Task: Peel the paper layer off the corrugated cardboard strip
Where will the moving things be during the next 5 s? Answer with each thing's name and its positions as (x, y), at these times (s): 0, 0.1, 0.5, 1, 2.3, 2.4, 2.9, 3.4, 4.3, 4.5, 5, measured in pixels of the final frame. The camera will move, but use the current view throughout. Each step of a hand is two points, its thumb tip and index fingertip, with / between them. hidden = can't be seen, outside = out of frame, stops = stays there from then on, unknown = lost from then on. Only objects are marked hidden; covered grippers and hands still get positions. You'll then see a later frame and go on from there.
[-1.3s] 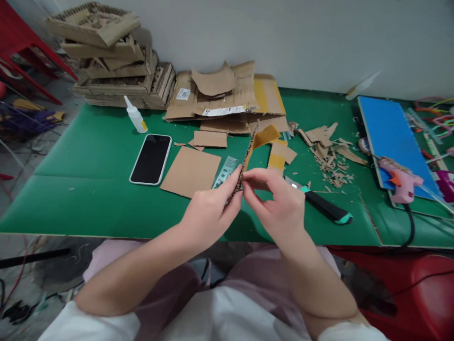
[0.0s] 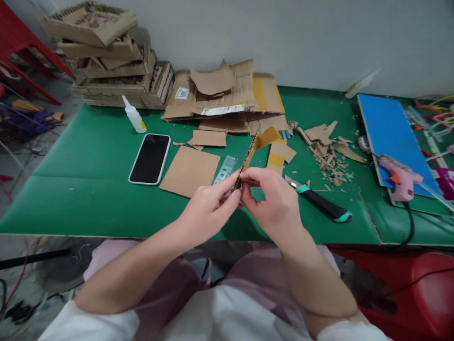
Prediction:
corrugated cardboard strip with yellow tape: (243, 170) (242, 171) (238, 169) (239, 168) (239, 169) (238, 171) (239, 172) (232, 169) stops
left hand: (238, 192)/(244, 172) (239, 191)/(243, 174) (237, 184)/(249, 176) (237, 188)/(244, 189) (234, 192)/(235, 201) (235, 193)/(236, 200) (236, 193)/(239, 198) (239, 180)/(244, 172) (241, 186)/(244, 175) (242, 187)/(241, 174) (239, 189)/(240, 176)
right hand: (248, 182)/(238, 179) (249, 182)/(238, 179) (246, 182)/(238, 175) (247, 178)/(238, 176) (245, 180)/(240, 174) (244, 180)/(240, 178) (247, 178)/(242, 181) (241, 181)/(236, 180) (241, 185)/(238, 187) stops

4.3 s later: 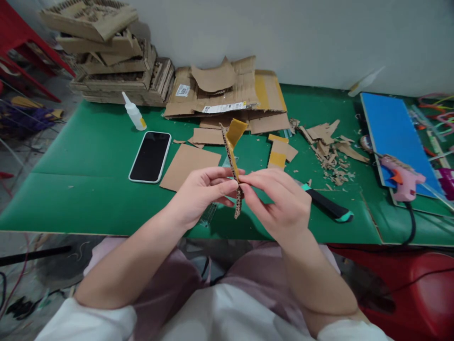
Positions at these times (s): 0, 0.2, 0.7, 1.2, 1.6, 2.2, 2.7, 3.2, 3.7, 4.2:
corrugated cardboard strip with yellow tape: (235, 170) (234, 168) (234, 169) (237, 172) (238, 176) (238, 177) (237, 170) (236, 169) (239, 172) (241, 180)
left hand: (242, 184)/(246, 174) (244, 185)/(242, 172) (241, 187)/(242, 174) (242, 186)/(246, 178) (242, 185)/(246, 183) (244, 190)/(247, 179) (243, 188)/(245, 175) (245, 189)/(244, 173) (245, 194)/(247, 179) (247, 193)/(249, 190)
right hand: (243, 183)/(239, 185) (243, 184)/(239, 185) (242, 184)/(237, 187) (246, 183)/(238, 186) (247, 186)/(244, 177) (247, 187)/(244, 194) (245, 187)/(243, 188) (245, 185)/(241, 187) (248, 187)/(243, 186) (250, 191)/(246, 190)

